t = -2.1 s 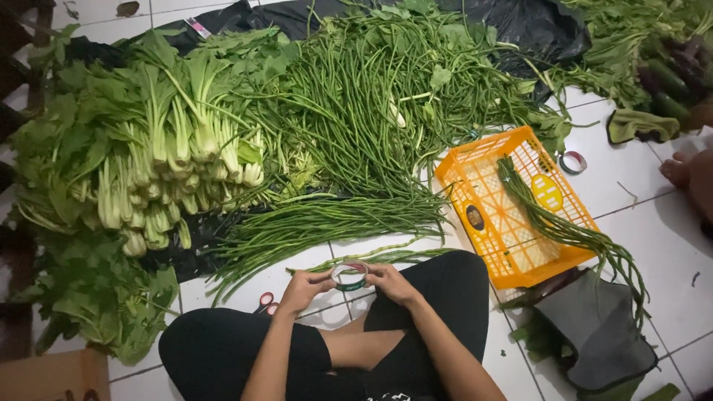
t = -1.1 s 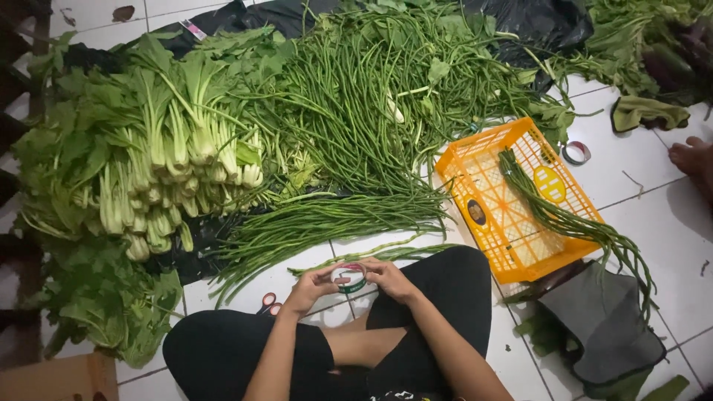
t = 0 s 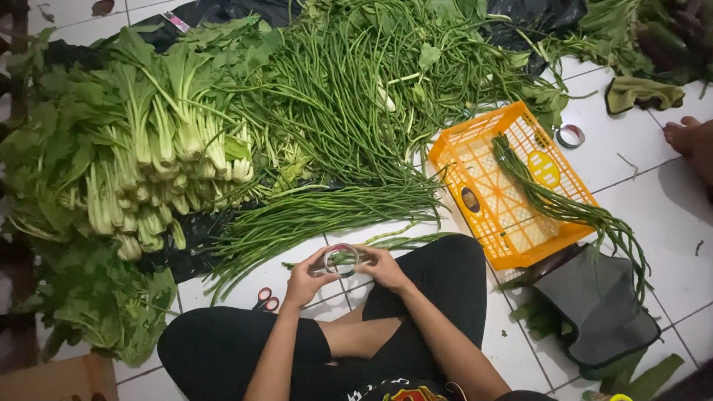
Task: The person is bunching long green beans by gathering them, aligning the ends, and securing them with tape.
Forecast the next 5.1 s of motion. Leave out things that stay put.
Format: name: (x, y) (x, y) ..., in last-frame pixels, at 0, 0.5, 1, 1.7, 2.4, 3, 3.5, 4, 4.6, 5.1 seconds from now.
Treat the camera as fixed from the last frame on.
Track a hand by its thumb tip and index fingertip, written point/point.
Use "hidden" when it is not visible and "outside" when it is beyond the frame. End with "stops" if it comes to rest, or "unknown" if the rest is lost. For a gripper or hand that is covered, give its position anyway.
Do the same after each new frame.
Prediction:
roll of green tape: (341, 260) (340, 263) (340, 259) (344, 263) (337, 258) (331, 258) (331, 256) (327, 234) (320, 231) (331, 256)
left hand: (340, 280)/(328, 248) (344, 282)/(331, 248) (346, 279)/(329, 248) (347, 282)/(339, 251) (346, 278)/(329, 246) (340, 277)/(325, 248) (341, 272)/(324, 245) (330, 240)/(324, 230) (320, 237)/(317, 225) (349, 273)/(318, 238)
right hand: (351, 271)/(351, 247) (348, 274)/(348, 252) (350, 269)/(354, 248) (352, 278)/(347, 248) (342, 273)/(342, 248) (342, 270)/(340, 248) (341, 267)/(338, 251) (342, 243)/(343, 223) (338, 242)/(343, 217) (341, 257)/(335, 238)

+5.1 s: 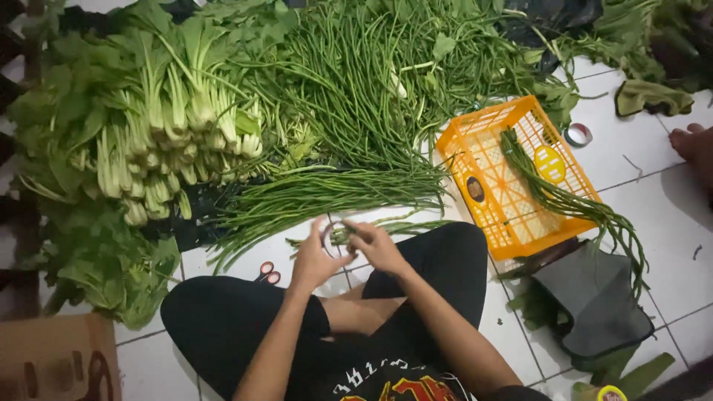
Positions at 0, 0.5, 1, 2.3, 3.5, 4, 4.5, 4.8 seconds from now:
roll of green tape: (339, 237) (343, 255) (349, 259) (351, 259) (352, 253) (353, 253) (351, 243) (349, 241)
left hand: (355, 255)/(327, 220) (356, 269)/(336, 246) (360, 277)/(345, 241) (360, 276)/(348, 241) (363, 271)/(350, 236) (364, 270)/(351, 235) (362, 261)/(352, 228) (360, 256)/(349, 223)
right hand: (349, 239)/(343, 220) (347, 254)/(346, 242) (350, 251)/(352, 248) (351, 250)/(355, 241) (353, 245)/(359, 234) (354, 245)/(360, 234) (356, 244)/(363, 227) (351, 238)/(355, 221)

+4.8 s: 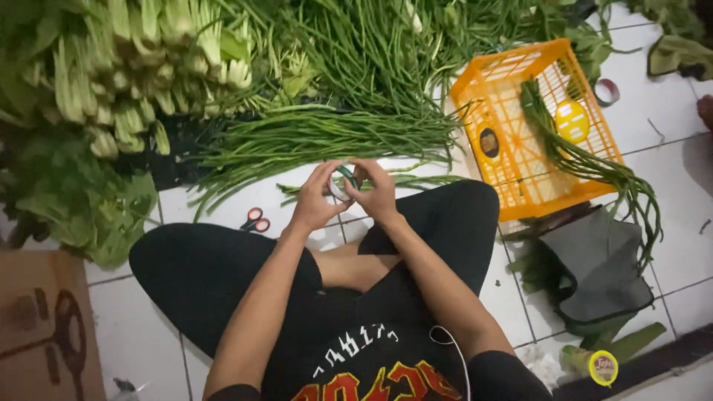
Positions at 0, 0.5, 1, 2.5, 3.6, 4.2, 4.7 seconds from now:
right hand: (344, 180)/(350, 160) (343, 180)/(351, 157) (355, 173)/(347, 158) (346, 167)/(338, 155) (346, 169)/(345, 161) (343, 163)/(346, 165) (349, 155)/(352, 157)

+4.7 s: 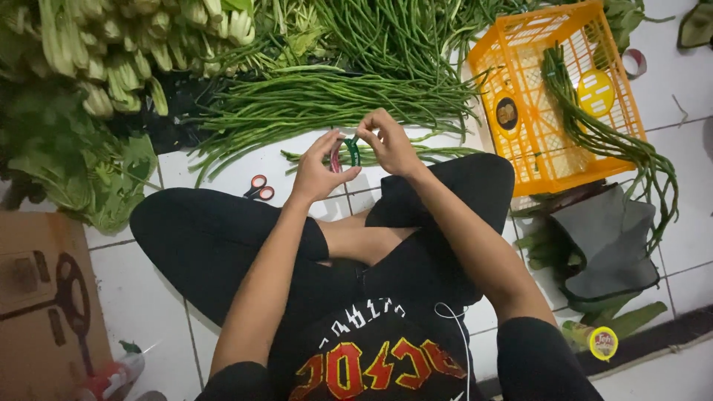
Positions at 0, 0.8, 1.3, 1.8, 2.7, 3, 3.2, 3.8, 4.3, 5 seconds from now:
roll of green tape: (344, 156) (346, 157) (345, 161) (346, 158) (350, 158) (349, 163) (351, 161) (350, 161) (348, 157) (350, 170)
left hand: (362, 172)/(346, 134) (357, 174)/(343, 139) (358, 177)/(345, 140) (358, 175)/(344, 139) (365, 178)/(348, 133) (359, 176)/(348, 137) (362, 178)/(351, 140) (363, 171)/(353, 140) (359, 170)/(351, 136) (359, 171)/(362, 142)
right hand: (358, 131)/(361, 133) (349, 138)/(351, 131) (350, 142)/(348, 134) (348, 136)/(350, 133) (349, 127)/(360, 124) (355, 132)/(347, 108) (358, 134)/(342, 97) (360, 127)/(350, 98) (363, 125)/(356, 97) (355, 116)/(346, 83)

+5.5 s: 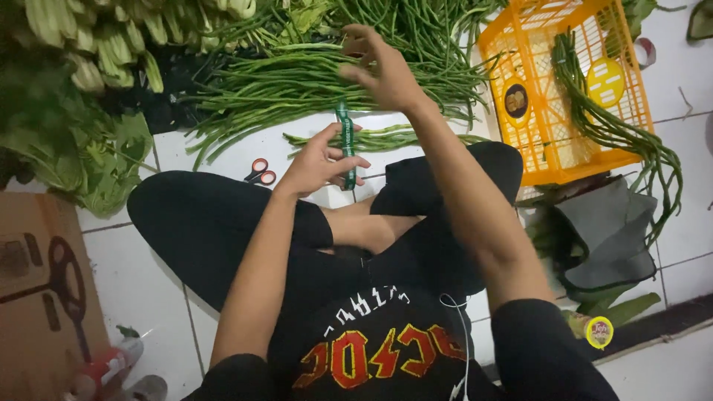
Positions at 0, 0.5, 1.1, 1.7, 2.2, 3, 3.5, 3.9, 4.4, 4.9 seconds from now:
roll of green tape: (349, 165) (288, 141) (309, 149) (315, 151) (328, 155) (333, 160) (329, 155) (332, 156) stops
red and black scissors: (260, 173) (269, 183) (309, 190) (368, 160) (370, 103) (356, 96) (385, 119) (374, 130) (369, 133) (366, 132)
left hand: (356, 160)/(356, 127) (297, 136)/(283, 99) (320, 142)/(308, 107) (324, 144)/(315, 108) (333, 151)/(330, 117) (341, 159)/(344, 122) (339, 155)/(337, 114) (341, 157)/(339, 114) (343, 158)/(341, 116) (346, 159)/(343, 118)
right hand: (344, 71)/(347, 31) (279, 184)/(275, 178) (317, 196)/(313, 182) (379, 169)/(367, 154) (384, 110)/(386, 98) (368, 105)/(373, 93) (397, 132)/(396, 114) (392, 146)/(381, 125) (387, 146)/(373, 128) (386, 142)/(374, 125)

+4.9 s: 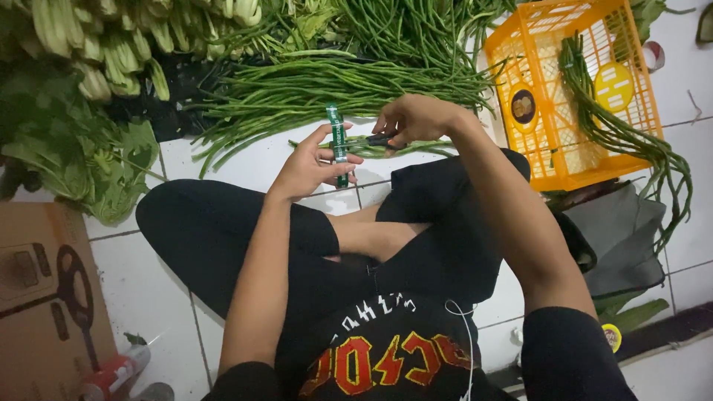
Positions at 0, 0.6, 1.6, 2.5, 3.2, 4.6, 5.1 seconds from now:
roll of green tape: (341, 165) (341, 165) (326, 164) (349, 173) (342, 175) (268, 156) (268, 156)
red and black scissors: (372, 140) (373, 139) (326, 193) (288, 193) stops
strip of green tape: hidden hidden (317, 119) (352, 137) (353, 132) (381, 116) (373, 108)
small bunch of long beans: (385, 150) (385, 150) (385, 150) (385, 150) (385, 150) (401, 150) (418, 143)
left hand: (351, 167)/(349, 126) (351, 166)/(348, 125) (339, 169)/(332, 119) (360, 188)/(357, 143) (349, 189)/(352, 143) (328, 158)/(326, 143) (373, 147)/(346, 72)
right hand: (392, 150)/(380, 133) (391, 146)/(378, 132) (332, 196)/(338, 190) (367, 115)/(374, 94) (361, 111)/(363, 85) (371, 162)/(376, 124) (368, 140)/(367, 135)

